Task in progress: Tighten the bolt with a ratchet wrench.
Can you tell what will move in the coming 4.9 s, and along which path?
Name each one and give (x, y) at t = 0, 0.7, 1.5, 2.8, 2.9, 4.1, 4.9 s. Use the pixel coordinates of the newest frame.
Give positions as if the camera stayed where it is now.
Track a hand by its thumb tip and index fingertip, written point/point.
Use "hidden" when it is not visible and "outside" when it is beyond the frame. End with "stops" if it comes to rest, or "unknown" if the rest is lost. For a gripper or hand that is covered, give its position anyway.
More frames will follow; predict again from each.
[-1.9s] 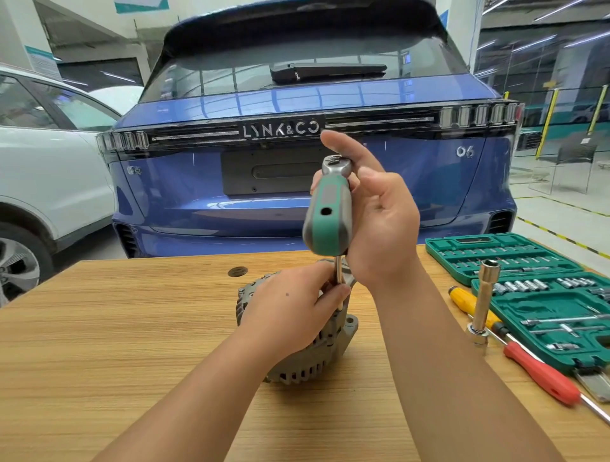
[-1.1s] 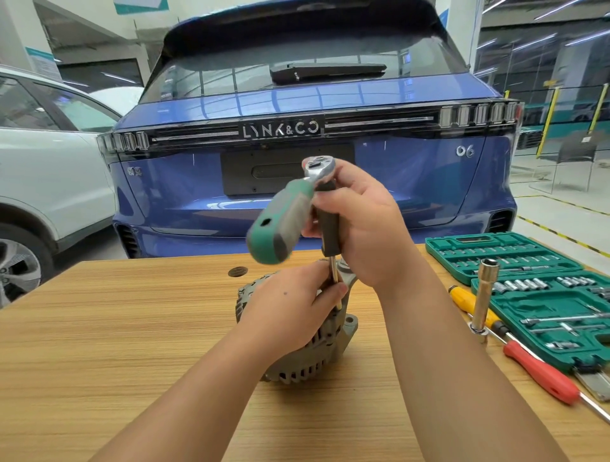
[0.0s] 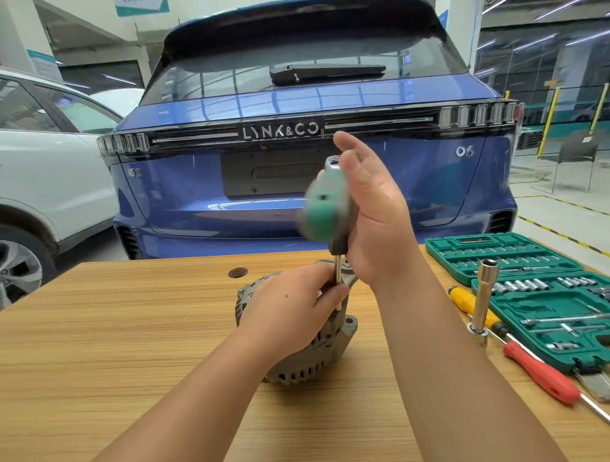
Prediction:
green-handled ratchet wrench with black extension: (330, 189) (381, 181) (332, 186) (393, 173) (393, 173) (383, 177) (400, 156)
right hand: (337, 156)/(326, 143) (337, 165)/(315, 136) (318, 184)/(311, 139) (356, 164)/(308, 144) (352, 151)/(306, 145) (350, 166)/(304, 146) (313, 180)/(322, 149)

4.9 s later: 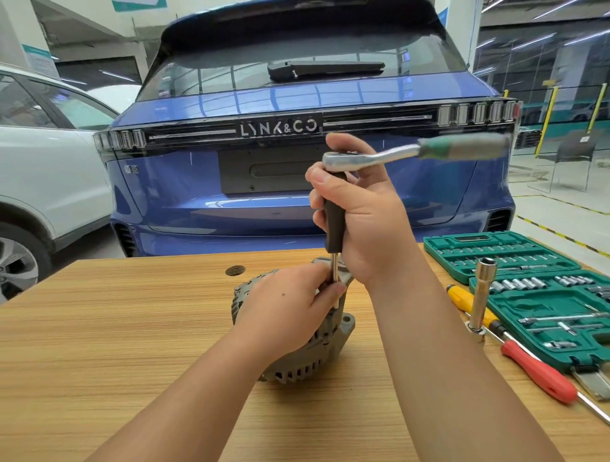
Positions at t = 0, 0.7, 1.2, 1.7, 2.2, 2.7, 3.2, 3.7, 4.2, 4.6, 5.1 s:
green-handled ratchet wrench with black extension: (398, 152) (274, 168) (353, 177) (346, 157) (343, 190) (347, 157) (391, 160) (308, 191) (401, 156) (392, 175) (397, 167)
right hand: (310, 177)/(319, 145) (315, 157)/(318, 149) (310, 179)/(313, 133) (316, 160)/(326, 175) (333, 181)/(307, 133) (320, 159)/(327, 177) (308, 177)/(317, 134) (322, 157)/(314, 147) (311, 179)/(319, 140) (348, 152)/(310, 139) (313, 169)/(322, 127)

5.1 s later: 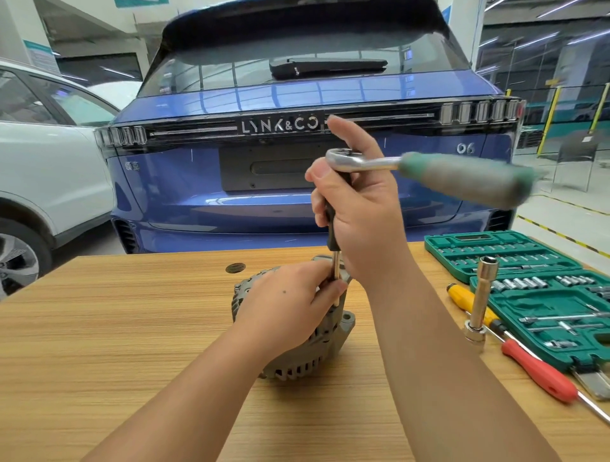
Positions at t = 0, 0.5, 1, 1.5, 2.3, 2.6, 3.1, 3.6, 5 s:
green-handled ratchet wrench with black extension: (398, 164) (352, 188) (362, 168) (280, 161) (344, 191) (333, 150) (342, 181) (279, 163) (382, 162)
right hand: (314, 165)/(324, 123) (331, 148)/(311, 139) (311, 178)/(315, 132) (316, 155)/(316, 156) (333, 155)/(306, 137) (322, 155)/(326, 171) (317, 175)/(308, 130) (317, 154)/(318, 152) (311, 174)/(318, 133)

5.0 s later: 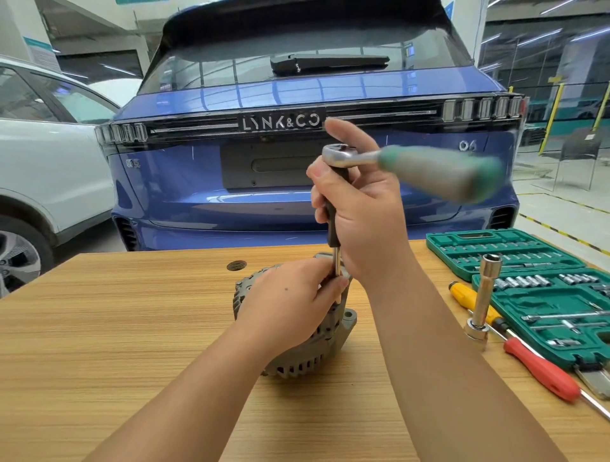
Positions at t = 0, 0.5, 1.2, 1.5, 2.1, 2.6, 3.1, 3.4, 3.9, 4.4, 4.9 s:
green-handled ratchet wrench with black extension: (385, 158) (327, 187) (371, 171) (325, 184) (376, 163) (354, 181) (386, 157) (346, 180) (371, 152) (383, 169) (378, 152)
right hand: (313, 171)/(320, 129) (332, 150)/(316, 133) (332, 162)/(314, 124) (330, 146)/(315, 142) (317, 168)/(321, 120) (335, 145)/(319, 137) (315, 171)/(323, 127) (352, 155)/(310, 130) (323, 153)/(332, 164) (331, 163)/(314, 123) (322, 154)/(325, 161)

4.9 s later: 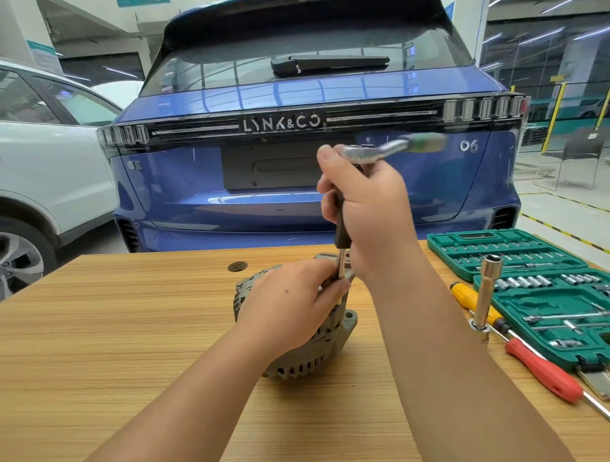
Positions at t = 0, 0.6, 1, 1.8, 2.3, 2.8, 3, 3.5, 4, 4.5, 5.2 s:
green-handled ratchet wrench with black extension: (377, 152) (367, 176) (359, 152) (371, 175) (369, 148) (364, 175) (296, 172) (351, 171) (280, 168) (338, 176) (381, 151)
right hand: (321, 155)/(325, 162) (349, 150)/(314, 128) (317, 159)/(320, 168) (351, 147)/(314, 133) (313, 168)/(320, 144) (338, 158)/(314, 129) (323, 151)/(320, 143) (313, 173)/(320, 131) (317, 149)/(318, 146) (317, 172)/(318, 124) (321, 159)/(326, 143)

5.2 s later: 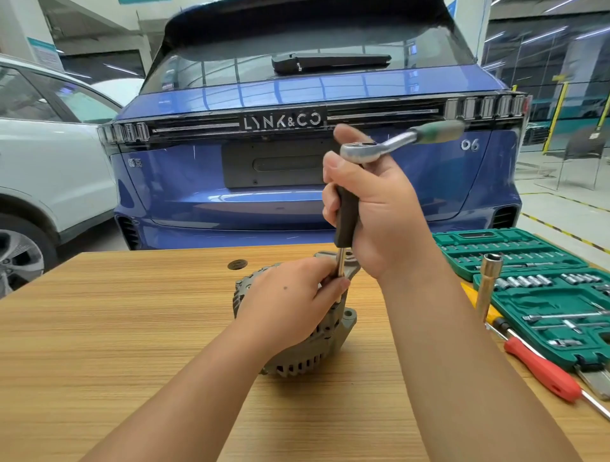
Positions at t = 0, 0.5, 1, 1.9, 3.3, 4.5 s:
green-handled ratchet wrench with black extension: (381, 149) (360, 184) (370, 148) (350, 150) (321, 175) (318, 178)
right hand: (321, 157)/(326, 141) (353, 147)/(316, 124) (316, 160)/(320, 147) (322, 152)/(330, 169) (318, 173)/(315, 127) (316, 177)/(308, 129)

